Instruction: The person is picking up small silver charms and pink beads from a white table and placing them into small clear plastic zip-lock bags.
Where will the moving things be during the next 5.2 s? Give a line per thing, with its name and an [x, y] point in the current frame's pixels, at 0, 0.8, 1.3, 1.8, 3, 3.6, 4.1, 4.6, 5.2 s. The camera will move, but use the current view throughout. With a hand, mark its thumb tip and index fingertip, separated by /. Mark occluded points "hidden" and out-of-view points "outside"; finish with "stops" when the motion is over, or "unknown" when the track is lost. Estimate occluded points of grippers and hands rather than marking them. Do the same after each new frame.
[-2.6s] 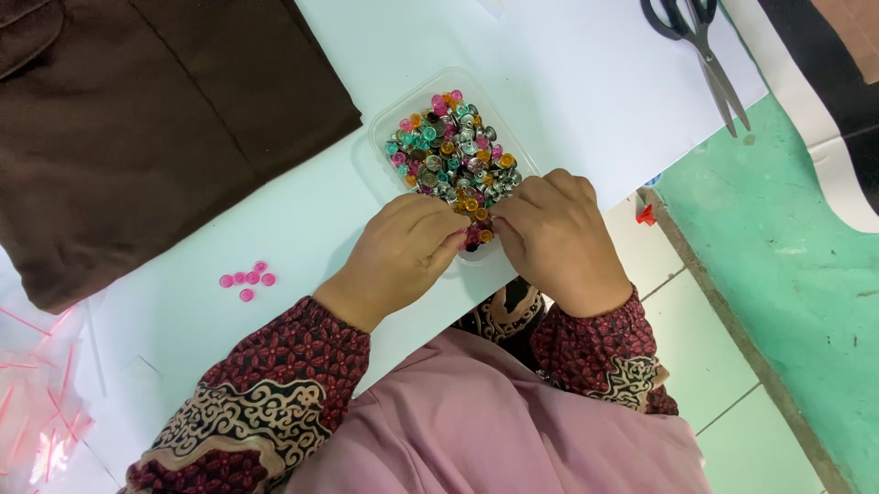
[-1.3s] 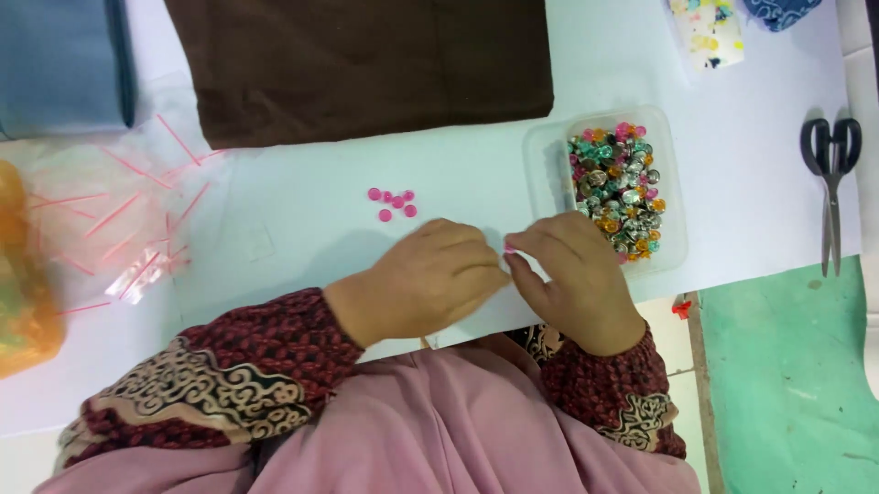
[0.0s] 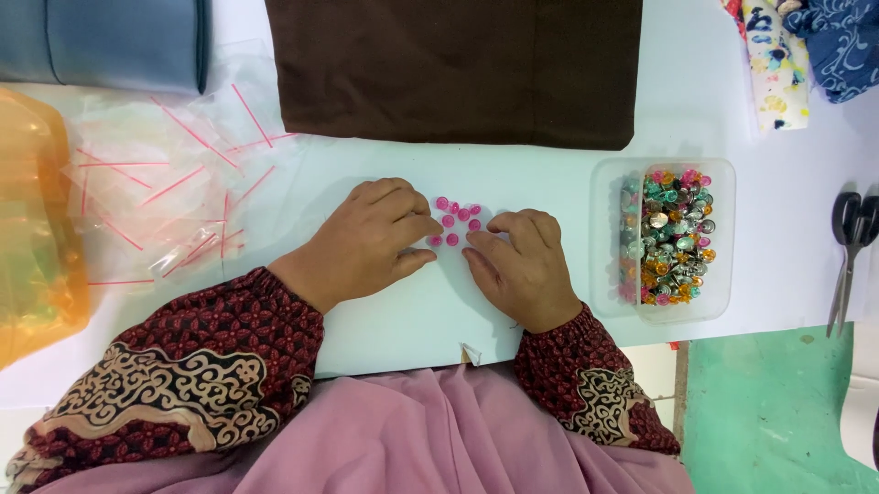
pink round bead: hidden hidden hidden hidden hidden [640, 311] [527, 266] [410, 219] [415, 219]
pink round bead: hidden hidden hidden hidden hidden hidden hidden [496, 224] [471, 220]
left hand: [434, 251]/[433, 231] [423, 244]/[426, 222] [433, 258]/[433, 229] [436, 260]/[441, 225] [633, 330]/[642, 304] [646, 317]/[652, 307] [599, 347]/[585, 339] [408, 218]/[412, 215] [427, 222]/[422, 217]
right hand: [468, 246]/[471, 239] [499, 226]/[488, 214] [499, 227]/[486, 218] [500, 245]/[490, 237] [678, 297]/[685, 311] [673, 304]/[666, 300] [647, 292]/[647, 283] [494, 225]/[495, 219] [444, 213]/[442, 204]

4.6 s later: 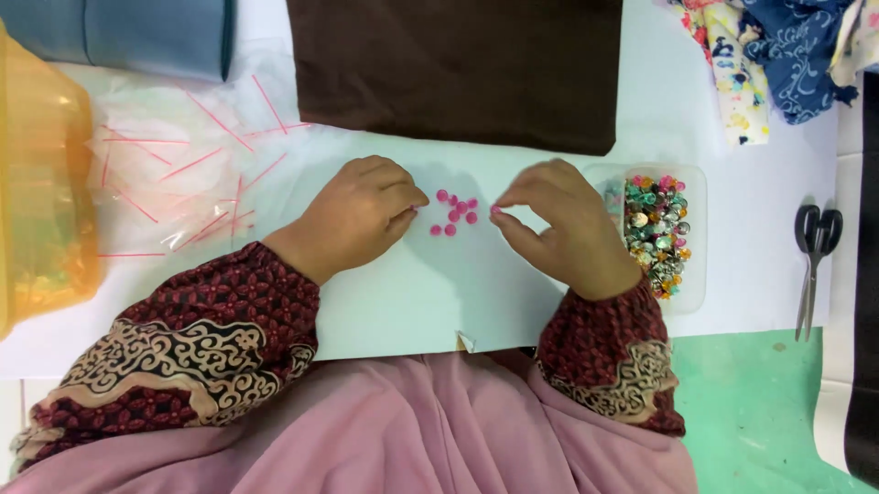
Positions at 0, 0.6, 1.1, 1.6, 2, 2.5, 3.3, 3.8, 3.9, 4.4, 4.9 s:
pink round bead: [496, 213] [472, 213] [455, 214] stops
left hand: [413, 207]/[417, 204] [430, 214]/[425, 209] [419, 200]/[419, 199] [448, 258]/[475, 259] [405, 304]/[493, 360] [340, 315]/[432, 368] [404, 284]/[403, 251] [318, 330]/[314, 287] [314, 316]/[307, 272] [284, 222]/[264, 180] [274, 188]/[207, 125]
right hand: [494, 211]/[496, 204] [446, 205]/[444, 197] [484, 162]/[466, 165] [486, 162]/[460, 164] [480, 172]/[459, 173] [482, 161]/[452, 164] [488, 165]/[455, 165] [386, 217]/[363, 217] [333, 228]/[317, 219] [277, 125]/[266, 120] [262, 135]/[266, 141]

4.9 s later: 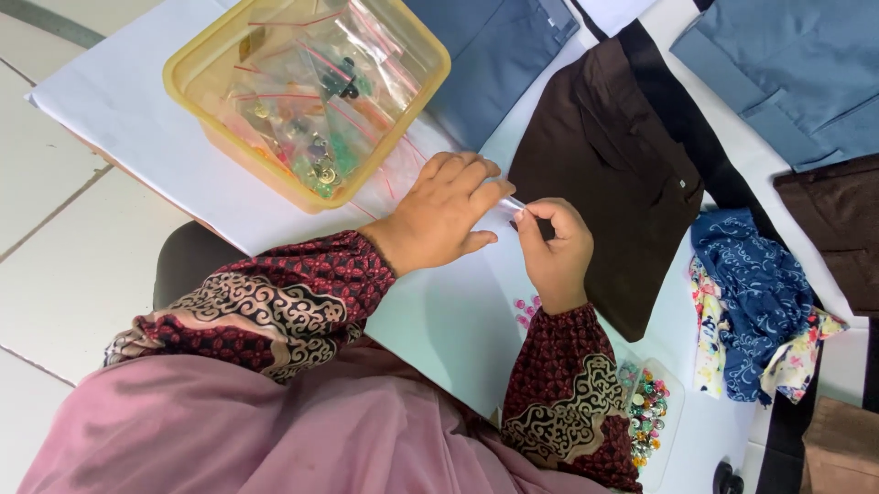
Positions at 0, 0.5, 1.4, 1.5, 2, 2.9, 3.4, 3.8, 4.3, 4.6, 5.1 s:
small clear zip-lock bag: [510, 204] [566, 255] [582, 283] [581, 283] [579, 273] [573, 261] [571, 266] [576, 266] [575, 269] [583, 256] [585, 266]
left hand: [491, 237]/[506, 188] [572, 237]/[566, 252] [560, 314]/[589, 269] [559, 303]/[586, 272] [589, 318]/[593, 320] [573, 283]/[579, 281] [573, 287]/[575, 280] [568, 281]/[575, 281] [561, 282]/[580, 276] [581, 286]/[593, 282] [564, 251]/[575, 238]
right hand: [522, 210]/[523, 215] [578, 267]/[579, 268] [585, 282]/[592, 279] [584, 282]/[590, 282] [592, 283]/[595, 285] [565, 287]/[570, 285] [572, 287]/[567, 285] [578, 287]/[573, 287] [573, 287]/[576, 288] [573, 288]/[578, 286] [582, 290]/[580, 291]

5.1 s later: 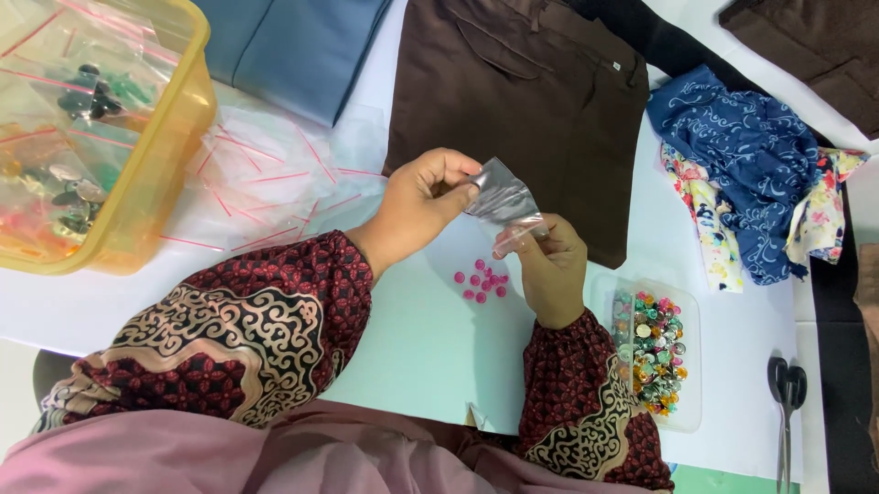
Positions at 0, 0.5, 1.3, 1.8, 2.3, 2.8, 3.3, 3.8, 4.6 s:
small clear zip-lock bag: [504, 200] [501, 206] [480, 232] [483, 238] [486, 228] [483, 238] [494, 261] [477, 185] [479, 201]
pink round bead: [500, 291] [500, 291] [500, 291] [500, 291] [504, 287] [542, 247] [518, 258] hidden hidden
left hand: [472, 191]/[478, 170] [483, 214]/[495, 159] [478, 253]/[505, 228] [479, 246]/[501, 216] [480, 242]/[498, 206] [481, 260]/[496, 212] [494, 286]/[510, 233] [483, 216]/[485, 159] [485, 233]/[490, 175]
right hand: [512, 230]/[510, 232] [519, 228]/[518, 228] [498, 245]/[497, 249] [516, 239]/[515, 233] [499, 292]/[501, 277] [529, 248]/[540, 237] [517, 260]/[526, 247] [507, 283]/[494, 270] [509, 290]/[503, 292]

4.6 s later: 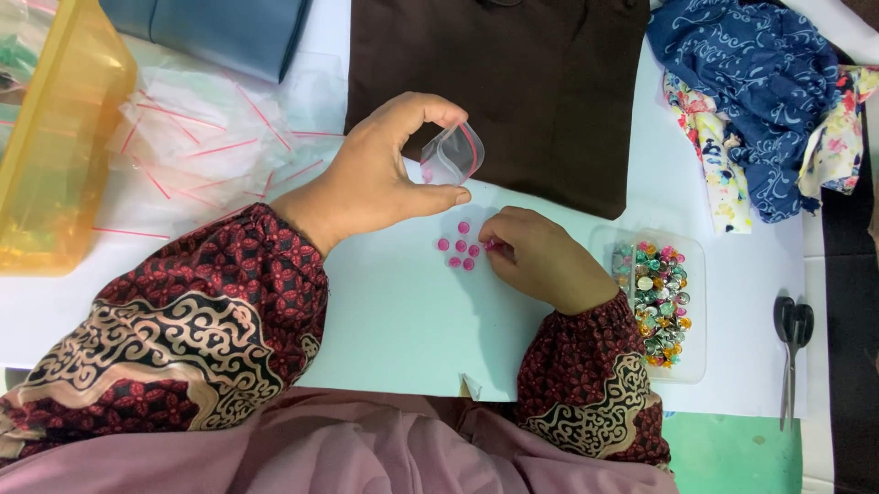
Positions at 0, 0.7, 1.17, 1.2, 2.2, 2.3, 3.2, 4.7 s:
small clear zip-lock bag: [450, 155] [469, 226] [456, 174] [462, 187] [462, 191] [441, 136] [445, 137] [442, 159]
pink round bead: [490, 246] [512, 234] hidden hidden hidden hidden hidden hidden
left hand: [461, 193]/[460, 124] [476, 260]/[493, 193] [469, 211]/[472, 136] [472, 224]/[479, 149] [474, 225]/[478, 156] [454, 155]/[444, 101] [460, 168]/[451, 109] [460, 186]/[456, 124]
right hand: [497, 252]/[490, 255] [506, 234]/[518, 231] [505, 213]/[499, 204] [497, 217]/[489, 210] [512, 215]/[512, 197] [490, 231]/[486, 216] [443, 318]/[432, 330] [500, 202]/[499, 196]

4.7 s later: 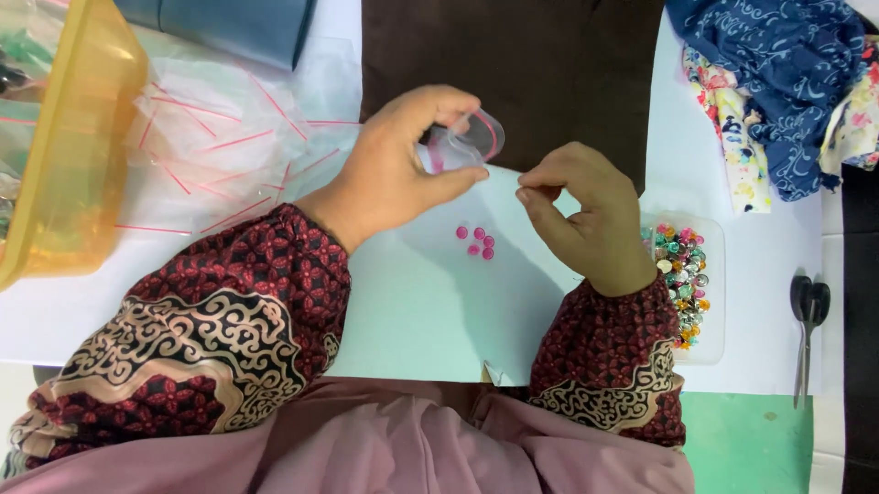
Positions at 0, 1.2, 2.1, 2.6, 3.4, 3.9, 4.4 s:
small clear zip-lock bag: [461, 144] [477, 196] [444, 137] [467, 184] [436, 117] [465, 176] [473, 168]
pink round bead: [474, 250] [474, 250] [473, 260] [542, 212] hidden hidden hidden
pink round bead: [488, 254] [488, 254] [486, 258] [544, 215] hidden hidden hidden
pink round bead: [489, 242] [508, 202] hidden hidden hidden hidden hidden
left hand: [480, 171]/[476, 107] [488, 221]/[502, 165] [465, 167]/[458, 102] [482, 206]/[490, 151] [452, 128]/[440, 66] [483, 206]/[488, 145] [493, 199]/[479, 135]
right hand: [522, 187]/[521, 181] [507, 203]/[517, 200] [479, 265]/[476, 260] [527, 216]/[544, 206] [461, 247]/[459, 226] [520, 213]/[521, 205] [483, 227]/[519, 185]

